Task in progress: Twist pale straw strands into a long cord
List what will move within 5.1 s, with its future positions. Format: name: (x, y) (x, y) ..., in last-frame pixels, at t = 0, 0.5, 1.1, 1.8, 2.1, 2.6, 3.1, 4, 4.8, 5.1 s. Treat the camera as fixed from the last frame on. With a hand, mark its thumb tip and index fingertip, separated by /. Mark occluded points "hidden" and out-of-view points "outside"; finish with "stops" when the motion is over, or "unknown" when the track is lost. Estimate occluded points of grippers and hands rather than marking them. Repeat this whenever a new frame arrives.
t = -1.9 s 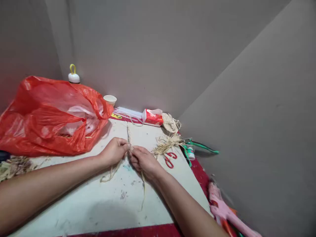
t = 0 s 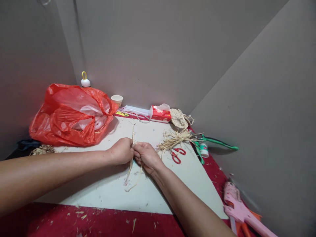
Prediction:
left hand: (133, 153)/(134, 154) (125, 138)/(123, 142) (136, 144)/(133, 150) (137, 144)/(132, 150) (137, 145)/(132, 151) (137, 146)/(134, 152) (139, 144)/(134, 148) (138, 143)/(135, 151) (134, 148)/(136, 154) (137, 153)/(137, 157)
right hand: (131, 146)/(139, 154) (133, 145)/(133, 148) (134, 144)/(136, 151) (136, 147)/(138, 150) (136, 147)/(140, 153) (134, 149)/(134, 155) (133, 148)/(139, 160) (135, 143)/(139, 153) (136, 145)/(137, 151) (135, 145)/(142, 154)

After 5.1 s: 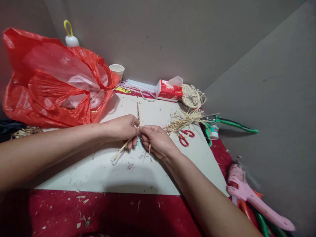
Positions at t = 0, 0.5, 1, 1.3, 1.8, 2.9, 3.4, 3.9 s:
left hand: (142, 137)/(142, 141) (140, 142)/(144, 141) (136, 130)/(139, 131) (139, 130)/(139, 138) (144, 131)/(144, 138) (143, 131)/(136, 134) (146, 129)/(141, 136) (144, 130)/(139, 135)
right hand: (139, 127)/(148, 137) (137, 130)/(145, 138) (138, 130)/(139, 136) (140, 130)/(141, 136) (144, 134)/(143, 141) (143, 134)/(143, 143) (129, 158)/(130, 162) (227, 105)/(222, 115)

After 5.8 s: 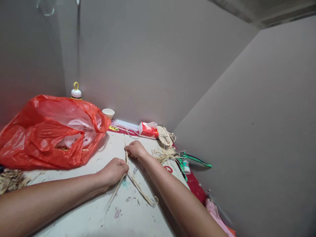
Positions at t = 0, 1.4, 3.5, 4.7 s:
bundle of pale straw strands: (166, 154) (159, 158) (163, 153) (188, 145)

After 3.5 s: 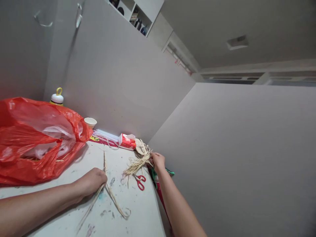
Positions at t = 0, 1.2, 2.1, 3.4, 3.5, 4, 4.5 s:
bundle of pale straw strands: (139, 164) (158, 156) (155, 152) (147, 154) (148, 161) stops
single pale straw strand: hidden hidden hidden (166, 142) (177, 130) (140, 161) (121, 199)
left hand: (105, 182)/(101, 186) (107, 181)/(102, 186) (109, 180)/(102, 184) (110, 180)/(104, 185) (110, 179)/(103, 185) (109, 181)/(104, 186) (112, 180)/(107, 184)
right hand: (150, 151)/(150, 151) (167, 140)/(167, 140) (168, 133)/(168, 134) (177, 128)/(178, 131) (186, 127)/(186, 127) (139, 157)/(139, 161) (119, 176)/(120, 178)

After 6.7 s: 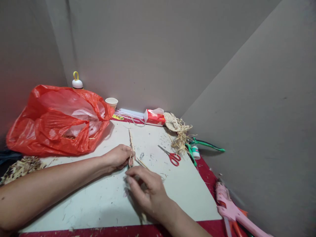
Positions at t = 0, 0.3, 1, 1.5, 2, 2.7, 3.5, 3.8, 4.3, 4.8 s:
single pale straw strand: (130, 172) (104, 199) (98, 193) (131, 188) (131, 189) hidden hidden hidden hidden hidden
left hand: (136, 154)/(134, 161) (137, 154)/(134, 161) (135, 156)/(132, 160) (137, 154)/(130, 160) (136, 154)/(131, 162) (138, 153)/(131, 159) (138, 151)/(133, 159) (135, 154)/(130, 161) (135, 161)/(136, 165) (136, 167)/(139, 168)
right hand: (131, 179)/(127, 179) (135, 167)/(139, 172) (105, 198)/(105, 202) (136, 157)/(140, 166) (135, 159)/(134, 166) (146, 144)/(151, 153) (135, 152)/(141, 158) (134, 153)/(140, 160) (133, 155)/(137, 161) (133, 158)/(142, 164)

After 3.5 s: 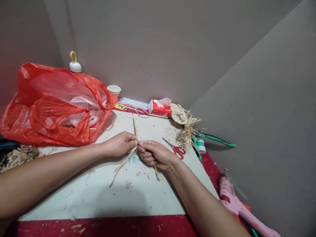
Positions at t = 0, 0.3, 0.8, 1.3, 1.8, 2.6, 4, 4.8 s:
braided pale straw cord: (138, 142) (137, 142) (136, 145) (136, 148) (135, 149) (138, 146) (136, 145) (136, 144)
left hand: (141, 144)/(136, 152) (139, 146)/(133, 154) (138, 154)/(140, 158) (139, 159)/(142, 161) (128, 140)/(130, 134) (139, 147)/(137, 155) (144, 148)/(136, 154) (142, 148)/(136, 154)
right hand: (138, 144)/(145, 151) (138, 146)/(144, 153) (136, 148)/(140, 154) (136, 150)/(146, 157) (136, 150)/(135, 154) (138, 148)/(141, 157) (135, 162)/(134, 165) (136, 143)/(142, 155)

